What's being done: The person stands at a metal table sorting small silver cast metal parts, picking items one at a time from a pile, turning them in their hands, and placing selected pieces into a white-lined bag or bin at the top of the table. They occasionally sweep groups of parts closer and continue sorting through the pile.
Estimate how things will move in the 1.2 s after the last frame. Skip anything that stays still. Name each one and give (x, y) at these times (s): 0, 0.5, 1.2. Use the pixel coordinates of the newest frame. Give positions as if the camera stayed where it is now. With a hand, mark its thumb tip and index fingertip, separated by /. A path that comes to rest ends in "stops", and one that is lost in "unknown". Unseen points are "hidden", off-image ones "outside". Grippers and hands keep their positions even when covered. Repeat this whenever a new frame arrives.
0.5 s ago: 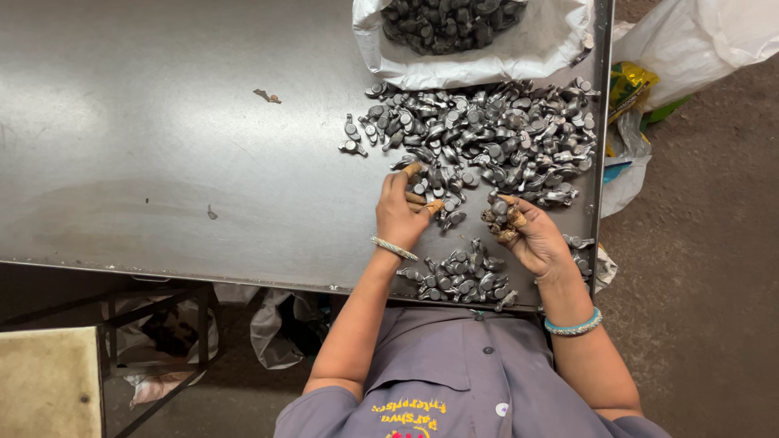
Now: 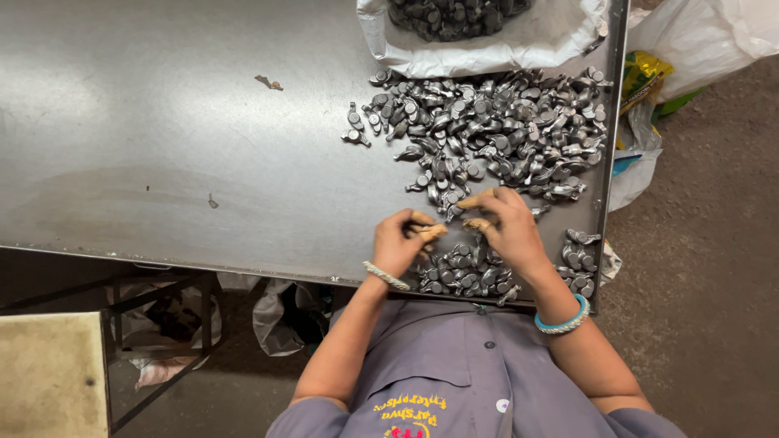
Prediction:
small silver cast metal part: (420, 229) (406, 237) hidden
left hand: (434, 230)/(434, 225) (418, 243)/(409, 234) (439, 205)/(437, 196)
right hand: (476, 225)/(469, 204) (491, 220)/(493, 201) (466, 218)/(477, 200)

